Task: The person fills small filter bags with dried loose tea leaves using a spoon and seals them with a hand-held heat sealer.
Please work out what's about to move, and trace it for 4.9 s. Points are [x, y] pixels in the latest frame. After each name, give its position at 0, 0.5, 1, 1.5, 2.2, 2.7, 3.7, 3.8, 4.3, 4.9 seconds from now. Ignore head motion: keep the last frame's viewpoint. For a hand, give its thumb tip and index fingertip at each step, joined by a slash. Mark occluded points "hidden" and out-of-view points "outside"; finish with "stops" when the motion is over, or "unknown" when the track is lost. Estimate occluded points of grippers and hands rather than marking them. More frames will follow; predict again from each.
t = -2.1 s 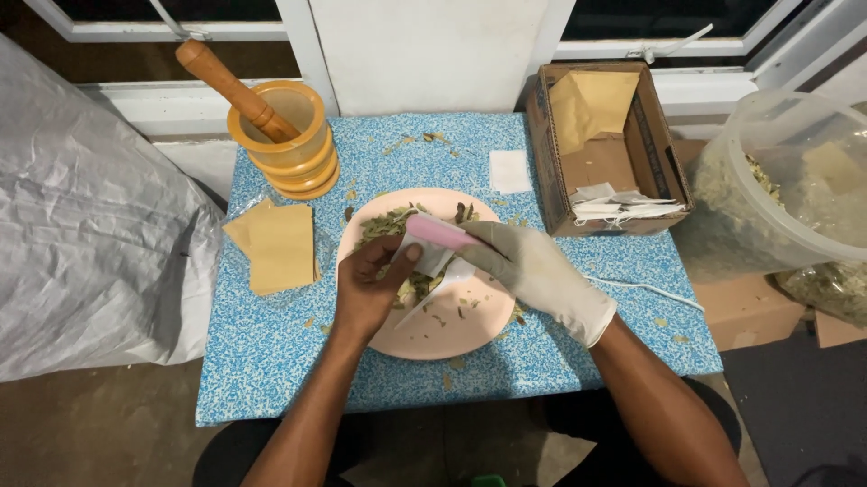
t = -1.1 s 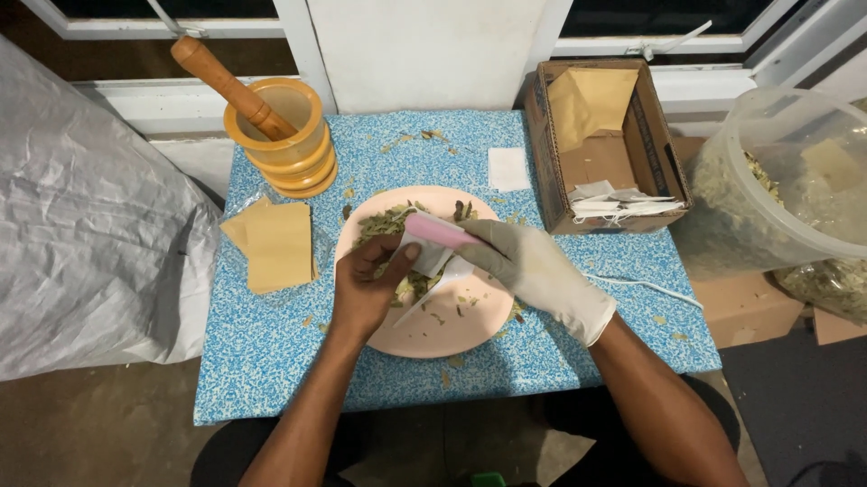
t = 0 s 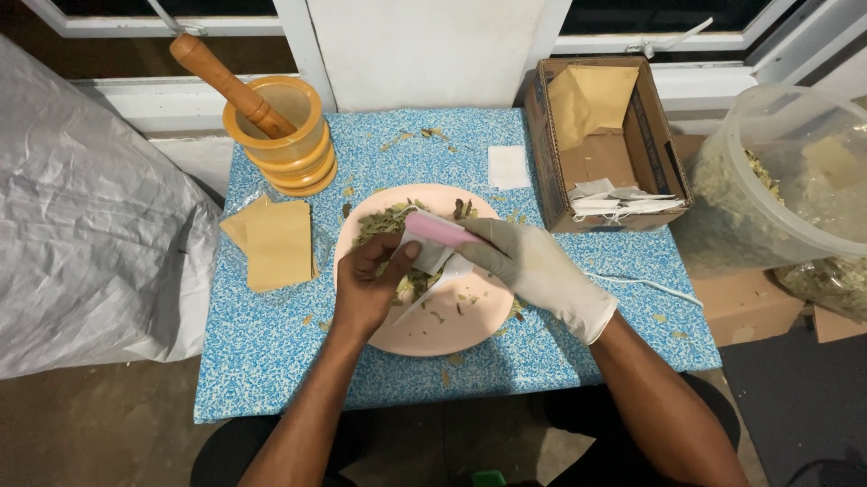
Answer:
pink heat sealer: [450, 231] [450, 233] [465, 237] [570, 242] [614, 272] [611, 274] [619, 281] [616, 281] [616, 284] [615, 289]
white filter tea bag: [427, 250] [428, 251] [421, 241] [423, 236] [422, 236] [425, 235] [424, 237] [424, 236] [447, 254] [444, 254]
left hand: [413, 245]/[418, 249] [413, 244]/[419, 248] [407, 241]/[415, 242] [407, 241]/[412, 238] [406, 245]/[410, 243] [409, 246]/[411, 244] [405, 247]/[410, 245] [404, 246]/[410, 246] [425, 263]/[428, 255] [429, 270]/[430, 254]
right hand: [454, 249]/[454, 225] [457, 246]/[459, 222] [475, 243]/[473, 222] [568, 257]/[572, 228] [610, 285]/[616, 262] [606, 287]/[620, 266] [604, 291]/[629, 267] [614, 282]/[636, 261] [508, 256]/[494, 244] [420, 277]/[406, 242]

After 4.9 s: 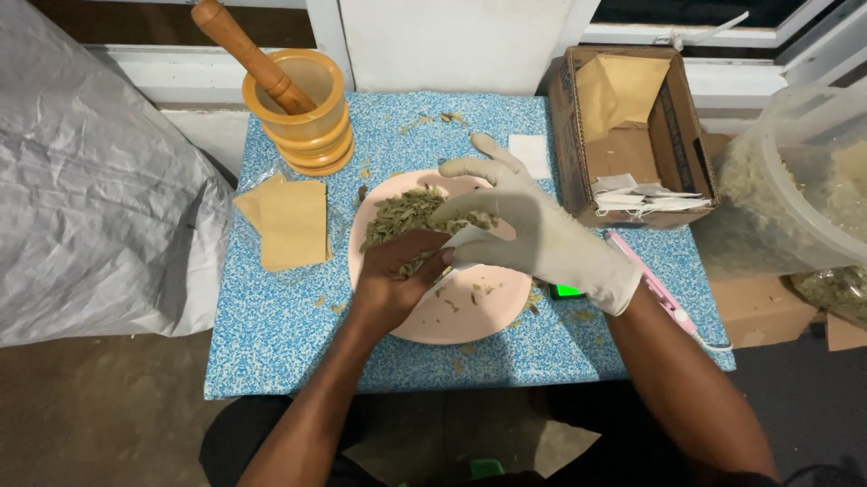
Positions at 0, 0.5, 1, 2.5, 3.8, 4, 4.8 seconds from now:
white filter tea bag: [469, 242] [466, 240] [471, 244] [461, 242] [446, 250] [446, 251] [456, 251]
left hand: [451, 257]/[452, 241] [448, 254]/[452, 241] [452, 258]/[450, 246] [445, 243]/[449, 235] [436, 235]/[440, 226] stops
right hand: [446, 264]/[433, 228] [453, 256]/[451, 232] [450, 260]/[432, 239] [465, 243]/[463, 231] [456, 246]/[437, 202] [455, 244]/[436, 206] [460, 240]/[457, 225]

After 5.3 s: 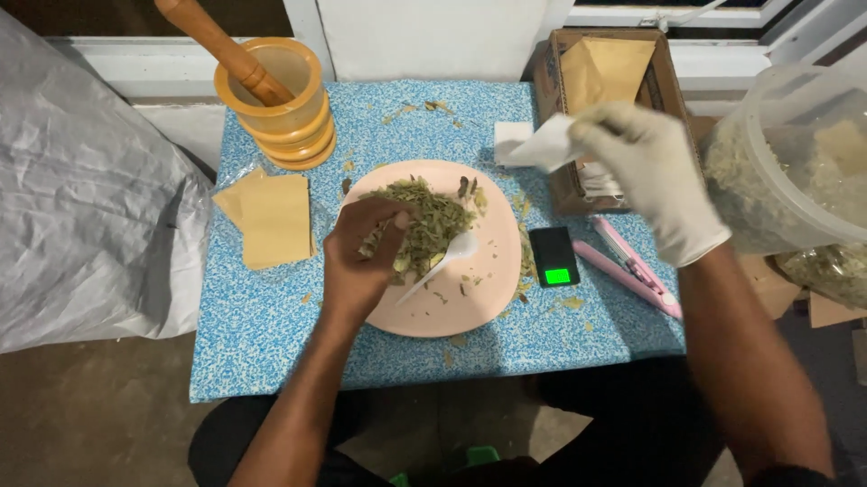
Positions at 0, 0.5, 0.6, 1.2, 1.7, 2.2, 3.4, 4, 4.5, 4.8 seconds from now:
white filter tea bag: [545, 143] [625, 124] [635, 125] [643, 173] [629, 172] [629, 172] hidden hidden hidden hidden
white filter tea bag: [511, 138] [511, 138] [511, 138] [511, 138] [511, 138] [511, 138] [507, 144] [510, 140] [497, 126] [428, 217]
left hand: [404, 212]/[411, 202] [403, 219]/[412, 211] [401, 218]/[412, 212] [409, 233]/[416, 221] [393, 230]/[401, 219] [398, 231]/[404, 218] [391, 225]/[401, 221] [394, 228]/[398, 221] [398, 224]/[399, 206] [429, 249]/[409, 190]
right hand: [572, 136]/[568, 127] [655, 118]/[645, 118] [656, 119]/[656, 119] [652, 165]/[654, 167] [644, 157]/[652, 154] [626, 130]/[624, 129] [525, 156]/[526, 149] [518, 130]/[546, 120] [525, 121]/[521, 131] [460, 210]/[462, 213]

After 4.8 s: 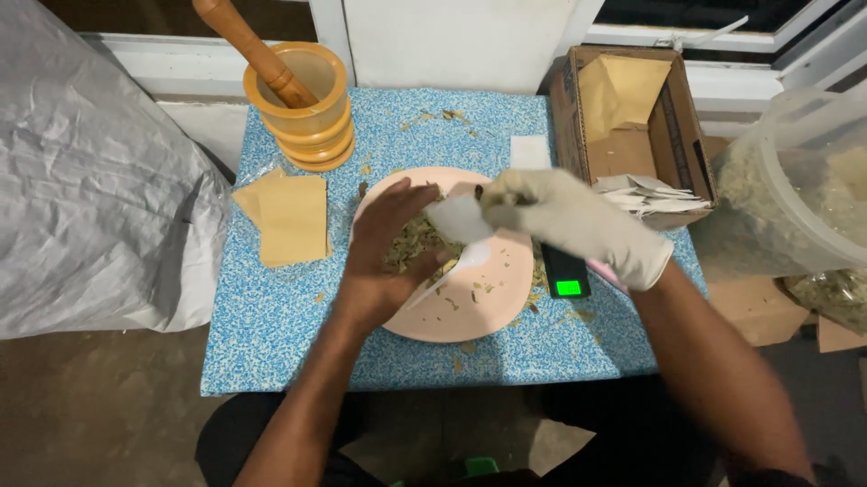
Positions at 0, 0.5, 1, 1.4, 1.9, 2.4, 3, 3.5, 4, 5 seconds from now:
white filter tea bag: [458, 218] [442, 244] [453, 232] [449, 236] [394, 209] [399, 214] [408, 218] [417, 232] [425, 235] [448, 247]
white plastic spoon: [448, 275] [448, 275] [448, 275] [448, 275] [469, 253] [473, 247] [531, 206] [520, 212] [515, 215] [528, 213]
left hand: [448, 251]/[433, 193] [447, 247]/[429, 233] [439, 232]/[431, 234] [438, 230]/[430, 240] [380, 201]/[381, 203] [390, 210]/[387, 209] [394, 217]/[391, 211] [406, 234]/[400, 229] [414, 236]/[407, 231] [434, 250]/[431, 243]
right hand: [481, 214]/[482, 218] [466, 235]/[464, 231] [475, 241]/[469, 223] [461, 238]/[457, 230] [454, 271]/[455, 285] [459, 279]/[452, 287] [556, 205]/[547, 197] [542, 212]/[534, 204] [540, 213]/[531, 208] [559, 207]/[554, 200]

